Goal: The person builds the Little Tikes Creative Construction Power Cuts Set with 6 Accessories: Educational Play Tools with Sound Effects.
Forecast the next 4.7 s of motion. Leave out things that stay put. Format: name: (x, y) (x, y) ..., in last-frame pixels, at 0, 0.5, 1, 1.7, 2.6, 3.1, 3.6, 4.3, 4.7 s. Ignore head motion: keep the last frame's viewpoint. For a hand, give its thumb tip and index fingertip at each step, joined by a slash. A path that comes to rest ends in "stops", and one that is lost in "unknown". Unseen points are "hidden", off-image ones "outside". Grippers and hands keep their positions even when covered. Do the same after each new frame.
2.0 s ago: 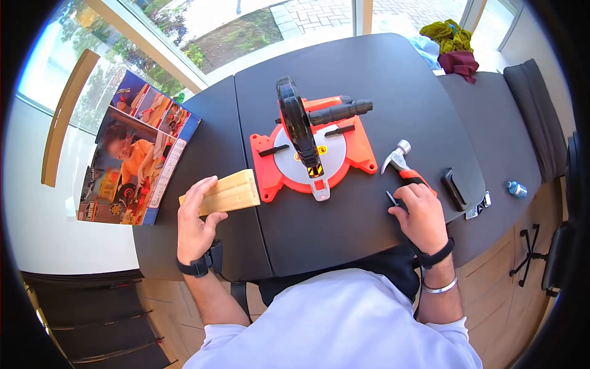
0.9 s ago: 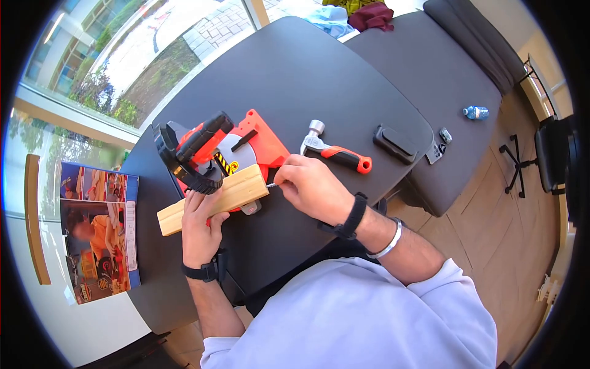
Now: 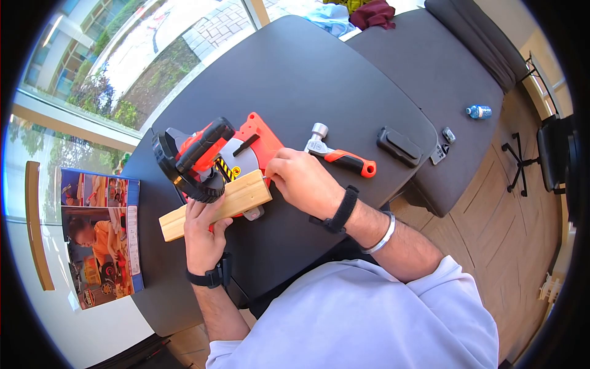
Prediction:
gray toy nail: (265, 177) (274, 186) (272, 185) hidden (274, 183) (270, 175) stops
toy claw hammer with red handle: (337, 156) (337, 156) (337, 156) (337, 156) (337, 156) (339, 156) (328, 173) (319, 177) (318, 177)
right hand: (280, 173)/(275, 172) (288, 181)/(284, 180) (286, 182)/(279, 178) (281, 181)/(276, 179) (280, 187)/(282, 173) (347, 173)/(350, 150) (331, 178)/(329, 162) (319, 185)/(318, 167) (317, 184)/(317, 168)

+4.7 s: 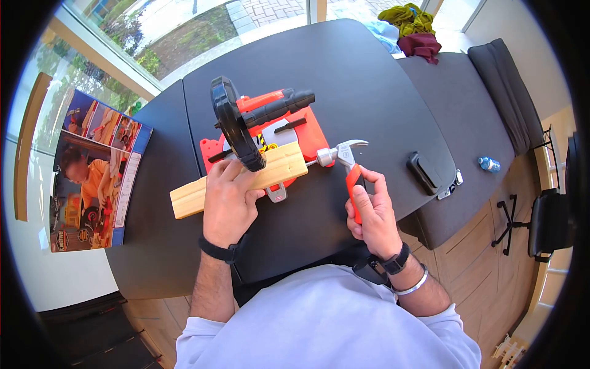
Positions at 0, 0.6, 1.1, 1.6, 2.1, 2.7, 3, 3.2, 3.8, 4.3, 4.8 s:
toy claw hammer with red handle: (353, 178) (351, 180) (351, 180) (357, 178) (352, 180) (353, 176) (354, 174) (371, 167) (352, 175) (351, 179) (354, 171)

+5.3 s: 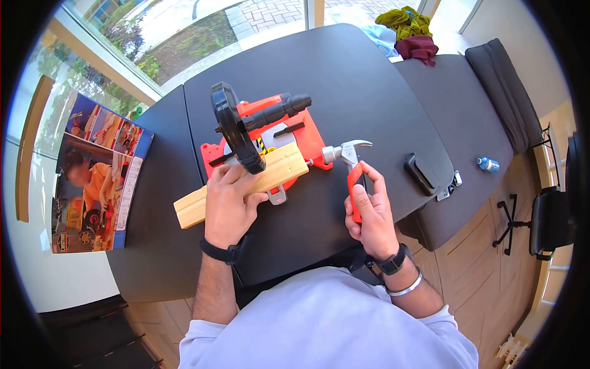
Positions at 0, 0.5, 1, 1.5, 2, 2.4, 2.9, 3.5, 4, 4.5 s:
toy claw hammer with red handle: (355, 176) (349, 181) (349, 181) (379, 168) (349, 181) (348, 183) (382, 166) (349, 180) (349, 181) (389, 165)
right hand: (356, 183)/(358, 163) (351, 189)/(350, 168) (350, 189)/(349, 169) (383, 170)/(379, 155) (353, 187)/(350, 167) (350, 190)/(348, 170) (385, 169)/(382, 153) (352, 186)/(350, 165) (351, 188)/(350, 166) (393, 168)/(392, 151)

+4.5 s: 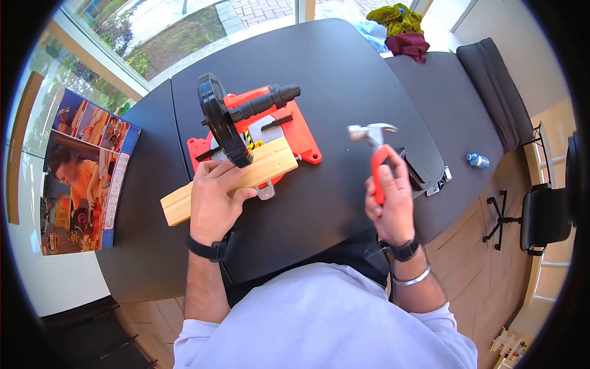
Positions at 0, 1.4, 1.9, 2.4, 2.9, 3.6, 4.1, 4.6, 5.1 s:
toy claw hammer with red handle: (379, 160) (380, 154) (336, 175) (334, 176) (384, 156) (337, 178) (335, 178) (353, 169) (338, 177)
right hand: (383, 162)/(382, 145) (382, 156)/(380, 141) (337, 182)/(336, 161) (336, 182)/(337, 161) (389, 157)/(386, 143) (338, 185)/(337, 165) (338, 184)/(337, 164) (360, 173)/(357, 156) (339, 185)/(337, 165)

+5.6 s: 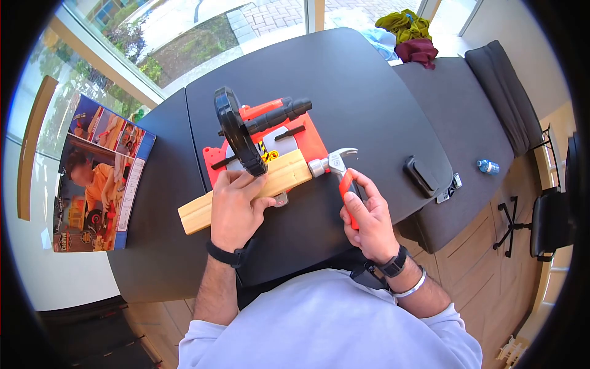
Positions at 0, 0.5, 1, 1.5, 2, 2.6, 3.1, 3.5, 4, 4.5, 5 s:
toy wooden plank: (245, 191) (239, 189) (244, 188) (249, 180) (259, 171) (265, 165) (261, 164) (257, 166) (246, 172) (237, 174) (236, 173)
toy claw hammer with red handle: (346, 184) (382, 162) (372, 160) (375, 163) (373, 165) (367, 167) stops
left hand: (272, 199)/(264, 173) (254, 200)/(237, 162) (230, 216)/(203, 181) (227, 215)/(203, 181) (231, 204)/(209, 173) (235, 198)/(215, 171) (234, 196)/(216, 168) (232, 197)/(215, 171) (237, 188)/(226, 173) stops
right hand: (348, 191)/(346, 171) (384, 181)/(388, 147) (380, 186)/(371, 154) (369, 192)/(370, 162) (367, 194)/(366, 166) (359, 202)/(362, 168) (359, 206)/(363, 169) (356, 205)/(360, 166) (310, 159)/(315, 101) (272, 173)/(276, 158) (294, 182)/(287, 170)

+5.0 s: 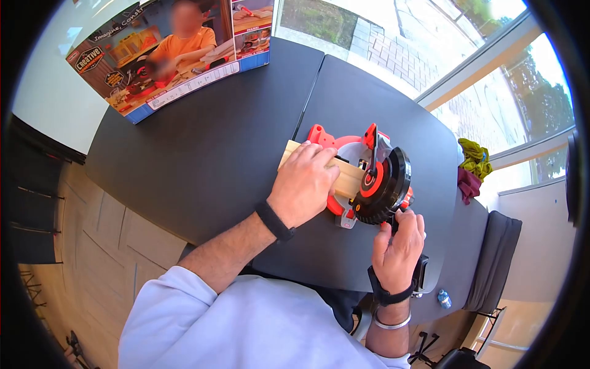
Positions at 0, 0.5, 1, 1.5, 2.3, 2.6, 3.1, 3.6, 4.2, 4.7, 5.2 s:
toy wooden plank: (340, 175) (339, 175) (339, 176) (338, 176) (343, 181) (351, 185) stops
left hand: (327, 185)/(331, 169) (335, 192)/(343, 166) (339, 190)/(352, 163) (329, 182)/(350, 165) (333, 192)/(354, 164) (333, 195)/(354, 163) (315, 224)/(328, 198) (311, 302)/(343, 280) (282, 305)/(291, 294) (282, 292)/(290, 280) (283, 288)/(292, 276)
right hand: (386, 225)/(394, 216) (388, 220)/(396, 211) (391, 220)/(396, 213) (393, 224)/(398, 213) (394, 220)/(400, 209) (405, 226)/(425, 205) (412, 270)/(431, 262) (380, 305)/(399, 302) (305, 304)/(312, 300) (298, 289)/(305, 283) (299, 287)/(306, 282)

